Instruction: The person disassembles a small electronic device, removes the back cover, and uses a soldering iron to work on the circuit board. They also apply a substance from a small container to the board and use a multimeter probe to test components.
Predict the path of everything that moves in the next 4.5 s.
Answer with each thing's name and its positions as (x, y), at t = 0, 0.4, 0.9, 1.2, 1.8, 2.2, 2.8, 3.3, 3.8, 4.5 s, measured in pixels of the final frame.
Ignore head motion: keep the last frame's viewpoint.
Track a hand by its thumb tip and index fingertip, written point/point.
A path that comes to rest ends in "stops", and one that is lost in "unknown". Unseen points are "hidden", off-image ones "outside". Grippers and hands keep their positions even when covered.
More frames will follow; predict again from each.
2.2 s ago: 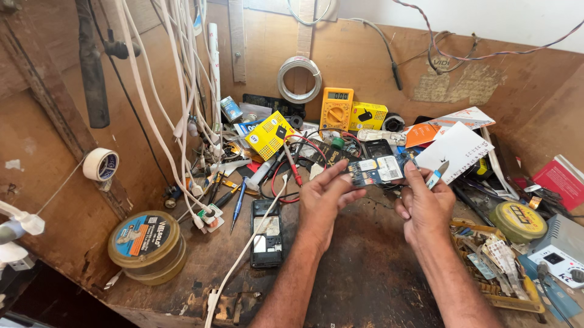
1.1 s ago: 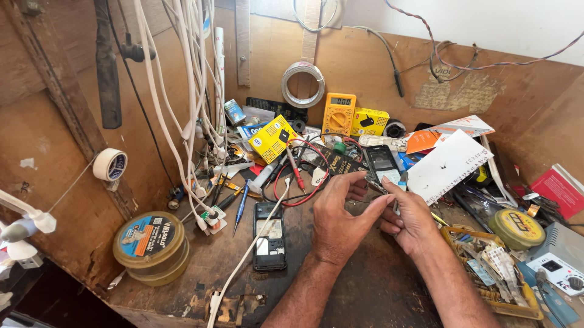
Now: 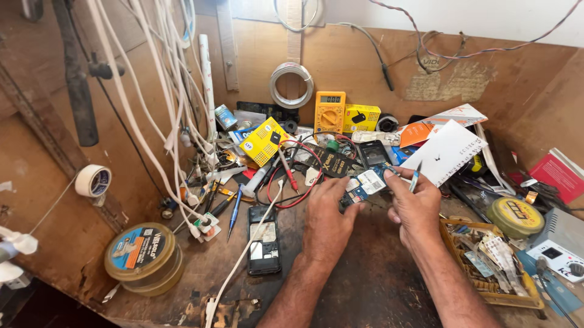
blue phone circuit board: (369, 183) (349, 215) (341, 221) (354, 225) (357, 215) (351, 203) (351, 203) (351, 206) (357, 207) (357, 207)
flat silver tool with blue end: (415, 179) (404, 184) (390, 191) (396, 184) (382, 182) (370, 178) (385, 174) (377, 186) (378, 192) (378, 192)
left hand: (361, 206)/(348, 178) (343, 231)/(328, 204) (337, 240)/(319, 210) (347, 248)/(336, 215) (347, 229)/(332, 200) (343, 216)/(332, 196) (344, 217)/(328, 188) (346, 220)/(325, 188) (351, 215)/(334, 191) (350, 216)/(342, 199)
right hand: (390, 172)/(392, 171) (400, 161)/(393, 168) (367, 207)/(395, 200) (372, 184)/(401, 190) (383, 181)/(383, 176) (375, 181)/(373, 170) (387, 176)/(386, 164) (377, 185)/(378, 175) (397, 185)/(401, 178) (568, 275)/outside

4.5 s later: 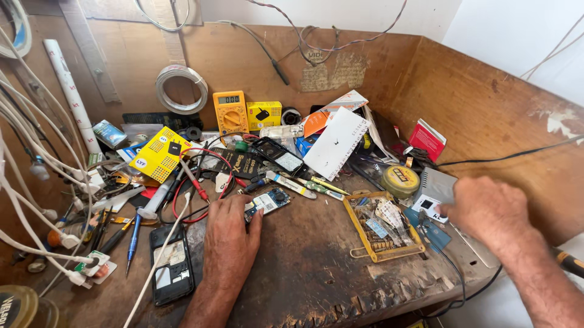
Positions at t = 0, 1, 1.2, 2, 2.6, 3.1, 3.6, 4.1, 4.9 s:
left hand: (259, 214)/(249, 200) (390, 218)/(380, 190) (373, 216)/(363, 191) (342, 216)/(334, 193) (332, 221)/(323, 202) (262, 225)/(252, 206) (241, 194)/(244, 191) (243, 159)/(231, 157) (243, 195)/(237, 189)
right hand: (435, 216)/(464, 210) (450, 222)/(454, 217) (452, 223)/(455, 217) (473, 199)/(482, 200) (430, 217)/(448, 211) (324, 192)/(328, 189) (290, 189)/(291, 183) (295, 189)/(296, 183) (272, 177)/(264, 189)

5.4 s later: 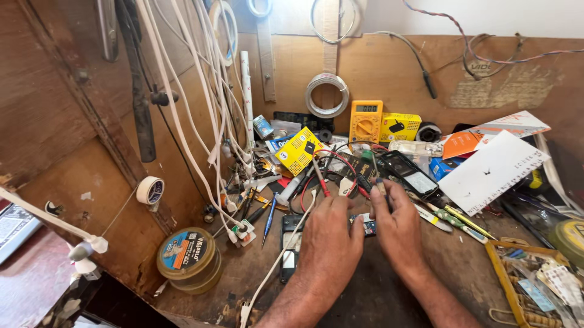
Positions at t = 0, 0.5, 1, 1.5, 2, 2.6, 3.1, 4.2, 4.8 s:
dark-handled small screwdriver: (380, 187) (385, 208) (392, 209) (382, 200) (403, 199) (412, 193) (466, 214) (398, 221) (397, 227)
small round container with orange label: hidden hidden hidden hidden hidden (346, 187) (369, 192) (367, 200) (368, 204)
left hand: (359, 219)/(350, 205) (337, 214)/(331, 196) (260, 190)/(259, 190) (248, 194)/(251, 192) (341, 175)/(329, 174) (338, 173)/(344, 185) (355, 182)/(369, 177) (355, 186)/(369, 180) (357, 191)/(371, 186)
right hand: (374, 189)/(373, 182) (375, 199)/(376, 198) (380, 197)/(371, 201) (386, 196)/(368, 207) (388, 193)/(388, 193) (391, 194)/(399, 184) (437, 211)/(462, 199) (383, 218)/(386, 207) (383, 224)/(385, 214)

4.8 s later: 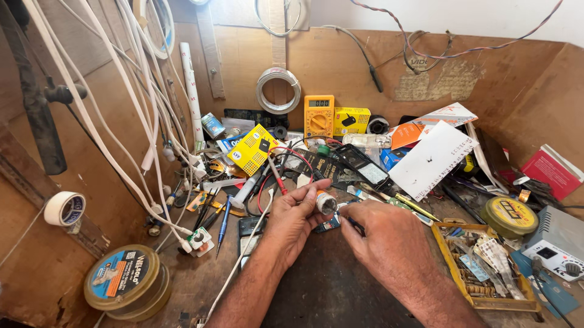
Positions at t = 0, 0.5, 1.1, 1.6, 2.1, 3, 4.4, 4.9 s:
dark-handled small screwdriver: (356, 225) (359, 231) (371, 221) (376, 229) (355, 228) (365, 220) (359, 231) (375, 235)
left hand: (315, 189)/(329, 183) (316, 193)/(330, 185) (304, 191)/(316, 185) (309, 191)/(323, 185) (310, 192)/(322, 185) (301, 191)/(314, 185) (311, 193)/(322, 184) (312, 194)/(323, 184)
right hand: (342, 223)/(343, 212) (346, 232)/(343, 218) (380, 225)/(372, 223) (355, 225)/(357, 217) (337, 223)/(340, 212) (367, 218)/(361, 220) (353, 239)/(350, 223) (353, 234)/(354, 219)

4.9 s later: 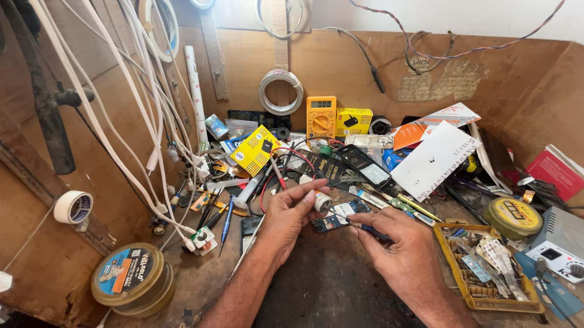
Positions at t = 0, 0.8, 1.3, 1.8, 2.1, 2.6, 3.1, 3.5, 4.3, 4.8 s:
blue phone circuit board: (340, 216) (340, 216) (340, 216) (340, 216) (340, 216) (347, 211) (347, 208) (332, 218) (330, 235) (328, 237)
dark-handled small screwdriver: (376, 233) (362, 225) (380, 214) (392, 214) (394, 214) (398, 215) (405, 214) (404, 214) (393, 221) (389, 229)
small round container with orange label: (322, 202) (323, 204) (306, 189) (329, 166) (340, 166) stops
left hand: (314, 193)/(325, 183) (313, 194)/(325, 185) (314, 195)/(308, 176) (339, 171)/(328, 162) (349, 176)/(337, 158) (339, 229)/(316, 202) (335, 212)/(325, 192) (325, 196)/(320, 182) (331, 211)/(328, 214) (330, 215)/(330, 216)
right hand: (354, 232)/(355, 218) (364, 227)/(357, 225) (389, 219)/(382, 215) (396, 220)/(392, 212) (398, 219)/(395, 212) (400, 219)/(398, 212) (407, 219)/(406, 212) (407, 218)/(405, 213) (392, 224)/(389, 215) (375, 228)/(378, 216)

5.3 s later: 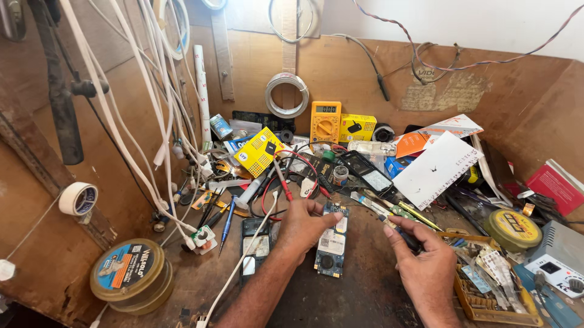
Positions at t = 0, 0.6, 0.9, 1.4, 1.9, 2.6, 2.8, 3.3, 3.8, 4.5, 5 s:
blue phone circuit board: (332, 241) (344, 213) (350, 223) (347, 194) (343, 183) stops
dark-handled small screwdriver: (403, 235) (417, 233) (415, 234) (402, 236) (377, 229) (370, 228) (369, 228) (367, 228) (362, 229) (363, 233) (369, 235)
left hand: (340, 216)/(330, 217) (329, 200)/(328, 209) (333, 211)/(325, 217) (325, 202)/(325, 204) (321, 198)/(321, 195) stops
right hand: (390, 229)/(393, 218) (404, 224)/(406, 215) (401, 226)/(405, 216) (388, 231)/(392, 220) (368, 230)/(369, 216) (362, 231)/(360, 216) (361, 231)/(359, 216) (359, 231)/(357, 217) (360, 237)/(356, 222) stops

